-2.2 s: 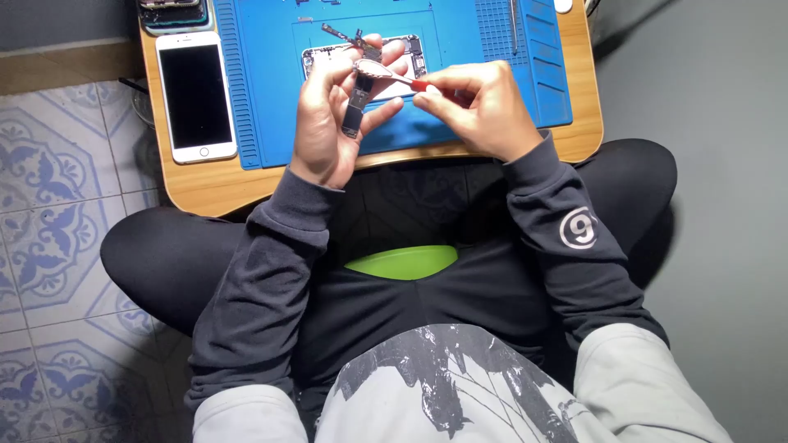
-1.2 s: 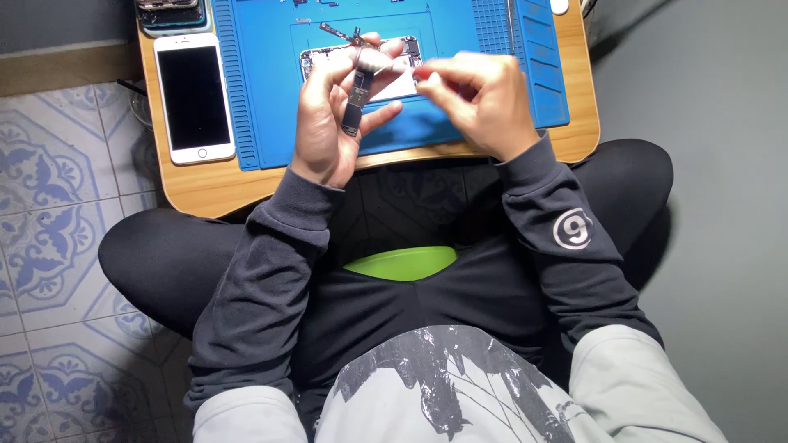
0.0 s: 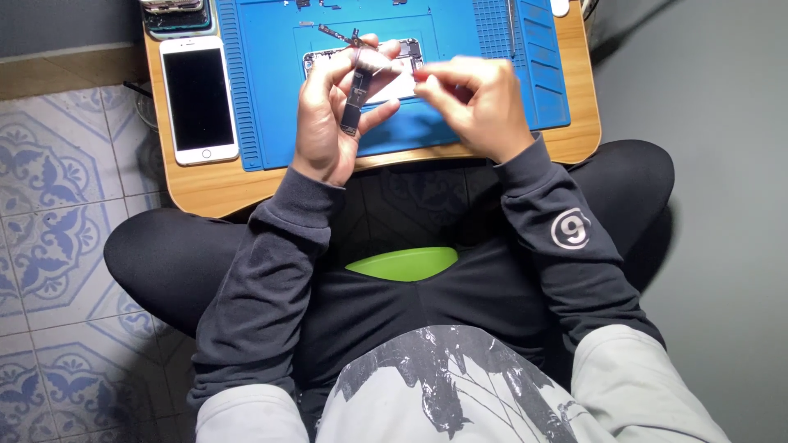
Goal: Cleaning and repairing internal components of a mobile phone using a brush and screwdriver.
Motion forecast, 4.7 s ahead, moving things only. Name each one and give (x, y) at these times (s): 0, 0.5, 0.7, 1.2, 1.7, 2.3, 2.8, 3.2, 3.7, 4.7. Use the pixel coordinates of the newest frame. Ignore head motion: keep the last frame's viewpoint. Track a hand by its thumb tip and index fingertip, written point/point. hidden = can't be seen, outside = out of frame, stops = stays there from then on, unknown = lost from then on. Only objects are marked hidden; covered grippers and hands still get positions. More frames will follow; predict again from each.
phone logic board: (358, 85) (352, 79) (358, 73) (366, 59) (385, 82) (488, 59) (499, 78) (494, 86) (493, 80) (488, 75)
red and white toothbrush: (430, 78) (493, 38) (541, 20) (558, 27) (542, 41) stops
plastic drink cup with straw: (149, 110) (149, 110) (149, 110) (149, 110) (149, 110) (149, 110) (149, 110) (156, 120) (99, 87) (468, 328)
left hand: (341, 59)/(369, 38) (342, 63)/(356, 27) (357, 54)/(365, 35) (374, 62)/(377, 52) (383, 68)/(363, 55) outside (150, 135)/(129, 86) (130, 105)/(149, 94) (118, 97)/(45, 54) (498, 373)/(503, 384)
right hand: (420, 86)/(417, 75) (472, 32)/(476, 16) (534, 22)/(544, 3) (553, 27)/(564, 22) (459, 59)/(445, 66) (493, 77)/(504, 43) (504, 88)/(510, 63) (498, 96)/(507, 71) (498, 89)/(504, 62) (496, 84)/(499, 58)

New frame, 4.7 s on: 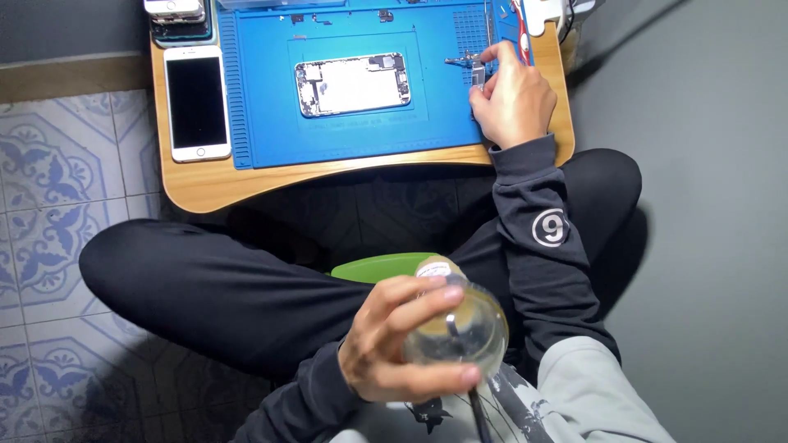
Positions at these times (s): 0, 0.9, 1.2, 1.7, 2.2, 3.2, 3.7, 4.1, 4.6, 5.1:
plastic drink cup with straw: (453, 324) (466, 361) (470, 371) (449, 364) (454, 369) (374, 319) (163, 212) outside outside (93, 74)
left hand: (478, 363)/(478, 370) (492, 375)/(471, 422) (482, 400)/(454, 376) (470, 391)/(436, 374) (475, 391)/(443, 374) (413, 377)/(355, 357) (224, 229)/(74, 171) (57, 135)/outside (136, 85)/(65, 33) (167, 107)/(121, 72)

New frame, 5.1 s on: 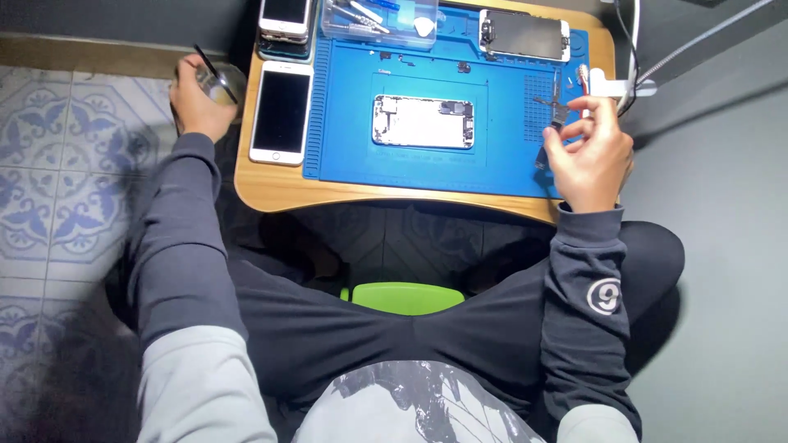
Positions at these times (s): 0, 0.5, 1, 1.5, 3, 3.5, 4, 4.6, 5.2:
phone logic board: (554, 126) (550, 127) (543, 121) (531, 119) (465, 135) (477, 149) (436, 127) (440, 138) (445, 149)
red and white toothbrush: (586, 94) (586, 94) (586, 94) (586, 94) (586, 94) (586, 94) (611, 103) (621, 100) (522, 157)
plastic drink cup with straw: (220, 86) (244, 93) (250, 103) stops
left hand: (233, 101)/(202, 63) (215, 73)/(232, 73) (209, 114)/(166, 73) (369, 438)/outside (462, 155)/(457, 97) (473, 165)/(467, 111) (434, 139)/(428, 100) (444, 146)/(433, 111) (450, 154)/(446, 119)
right hand: (554, 133)/(573, 108) (548, 131)/(570, 106) (539, 121)/(562, 96) (528, 122)/(548, 96) (604, 64)/(603, 91) (579, 91)/(600, 83) (597, 92)/(615, 80) (614, 94)/(623, 89) (500, 154)/(489, 132)

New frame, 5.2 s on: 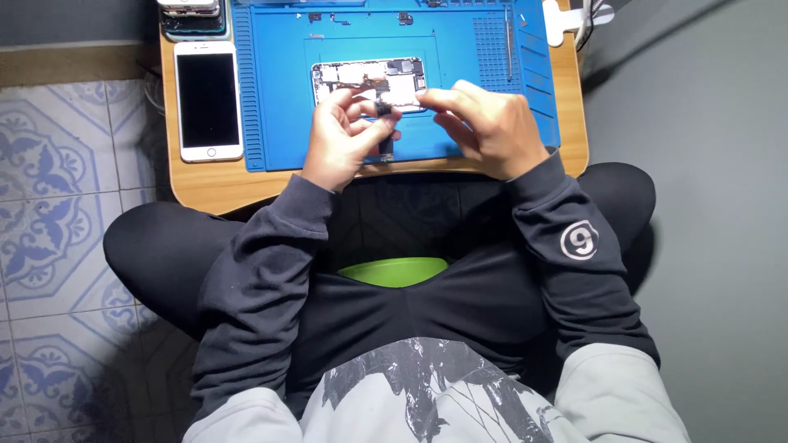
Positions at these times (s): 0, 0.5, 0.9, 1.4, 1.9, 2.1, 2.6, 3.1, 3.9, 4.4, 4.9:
phone logic board: (384, 118) (387, 121) (384, 123) (387, 124) (389, 126) (392, 123) (391, 124) (374, 122) (365, 127) (371, 118) (372, 117)
red and white toothbrush: (446, 108) (458, 103) (459, 112) (457, 117) (459, 115) (464, 104) (463, 108) (443, 106) (442, 106) (448, 93) (447, 97)
left hand: (390, 122)/(380, 87) (390, 130)/(385, 99) (389, 130)/(384, 97) (387, 135)/(383, 99) (393, 136)/(390, 96) (395, 135)/(391, 98) (391, 136)/(391, 97) (375, 106)/(373, 98) (375, 107)/(372, 97) (381, 120)/(370, 87) (380, 122)/(370, 86)
right hand: (438, 115)/(421, 92) (438, 117)/(425, 99) (432, 126)/(422, 111) (434, 133)/(421, 116) (431, 135)/(423, 114) (434, 122)/(421, 98) (432, 121)/(415, 97) (437, 118)/(419, 78) (431, 114)/(421, 98) (437, 102)/(426, 82) (434, 105)/(426, 88)

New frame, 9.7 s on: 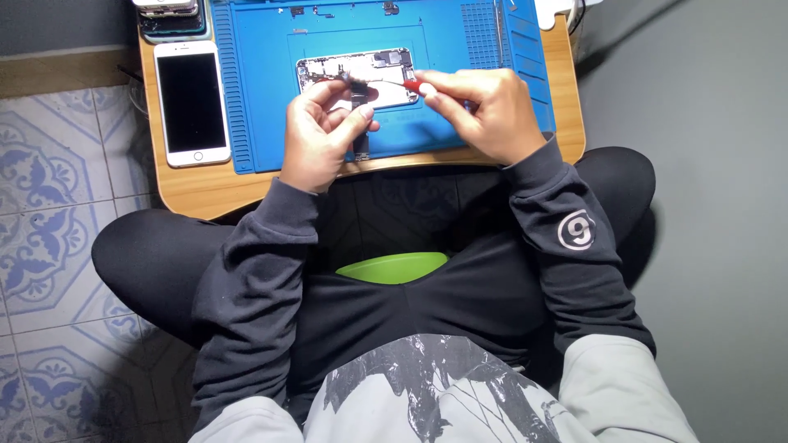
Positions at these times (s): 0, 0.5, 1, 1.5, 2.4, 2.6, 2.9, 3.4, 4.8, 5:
red and white toothbrush: (421, 87) (422, 95) (418, 109) (419, 105) (417, 106) (422, 87) (419, 97) stops
right hand: (428, 95)/(418, 75) (422, 99)/(414, 87) (421, 114)/(410, 99) (420, 111)/(410, 95) (420, 115)/(409, 96) (424, 97)/(414, 83) (420, 103)/(411, 89) (422, 97)/(413, 77) (421, 104)/(413, 87) (421, 105)/(412, 87)

